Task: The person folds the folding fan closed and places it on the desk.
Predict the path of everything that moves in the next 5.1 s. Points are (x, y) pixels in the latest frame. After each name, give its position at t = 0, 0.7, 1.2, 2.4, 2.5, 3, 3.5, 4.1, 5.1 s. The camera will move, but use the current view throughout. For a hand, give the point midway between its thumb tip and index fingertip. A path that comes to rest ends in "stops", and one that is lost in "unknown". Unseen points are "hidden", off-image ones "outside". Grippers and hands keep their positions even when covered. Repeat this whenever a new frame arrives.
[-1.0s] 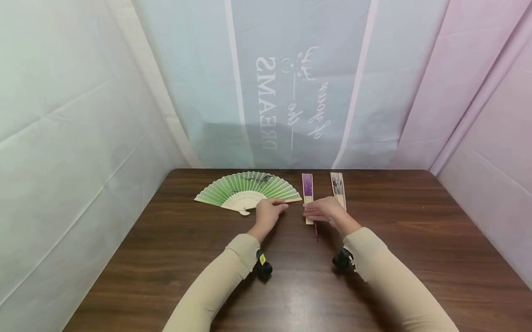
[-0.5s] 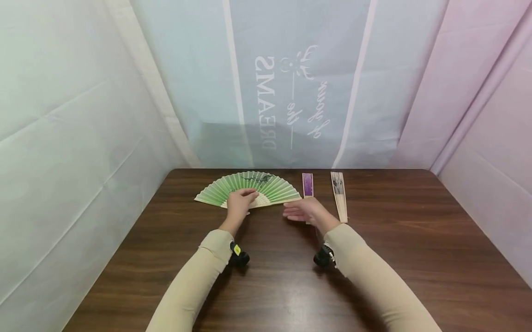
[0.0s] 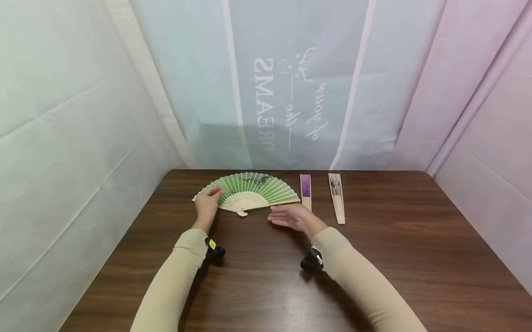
green folding fan: (246, 192) (246, 192) (246, 192) (246, 192) (246, 192) (249, 193) (261, 194) (273, 193) (282, 193)
left hand: (224, 190) (196, 193) (191, 195) (190, 197) (189, 198) (191, 202) (204, 204) (224, 203) (243, 207)
right hand: (276, 210) (268, 210) (265, 208) (259, 207) (259, 207) (264, 209) (275, 214) (290, 217) (300, 222)

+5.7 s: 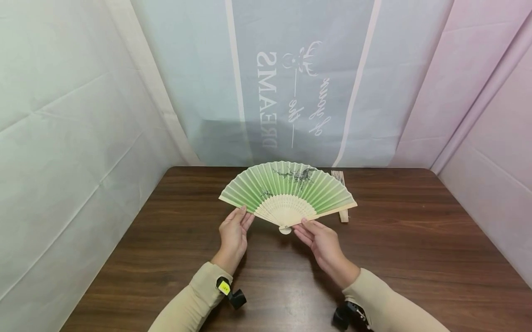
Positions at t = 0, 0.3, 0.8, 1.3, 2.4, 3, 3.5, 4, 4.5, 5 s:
green folding fan: (286, 195) (286, 195) (286, 196) (286, 198) (284, 202) (283, 203) (283, 205) (283, 206) stops
left hand: (248, 206) (250, 205) (251, 205) (251, 206) (253, 206) (255, 206) (258, 205) (259, 205) stops
right hand: (306, 222) (307, 224) (307, 224) (305, 224) (302, 227) (300, 227) (301, 230) (300, 230) stops

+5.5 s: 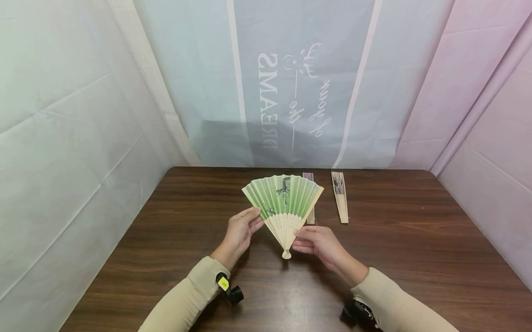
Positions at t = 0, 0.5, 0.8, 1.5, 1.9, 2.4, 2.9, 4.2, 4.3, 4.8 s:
green folding fan: (283, 212) (284, 214) (283, 217) (284, 217) (285, 220) (284, 221) (285, 223) stops
left hand: (264, 210) (265, 211) (267, 212) (269, 212) (268, 215) (267, 216) (270, 217) (277, 217) stops
right hand: (299, 236) (297, 237) (295, 240) (296, 242) (295, 244) (295, 245) (296, 246) (295, 251) stops

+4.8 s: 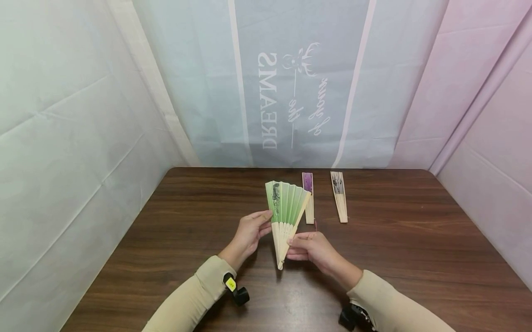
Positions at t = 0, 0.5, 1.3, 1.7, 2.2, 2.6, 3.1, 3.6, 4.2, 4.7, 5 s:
left hand: (277, 213) (277, 215) (276, 213) (278, 215) (279, 216) (281, 217) (282, 217) (281, 217) (282, 218) (284, 218) (284, 221)

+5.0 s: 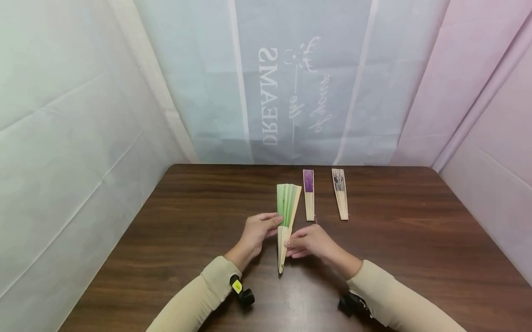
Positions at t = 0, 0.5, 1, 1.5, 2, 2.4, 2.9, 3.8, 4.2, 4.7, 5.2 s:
green folding fan: (285, 226) (284, 226) (285, 225) (283, 225) (284, 225) (281, 226) (281, 221) (279, 202) (276, 197) (272, 194) (271, 198)
left hand: (285, 219) (285, 218) (287, 219) (285, 219) (287, 218) (284, 219) (284, 218) (277, 220) (275, 214) (273, 209) (272, 210)
right hand: (288, 247) (287, 246) (288, 246) (286, 245) (287, 245) (284, 246) (284, 239) (285, 215) (282, 210) (278, 211) (276, 214)

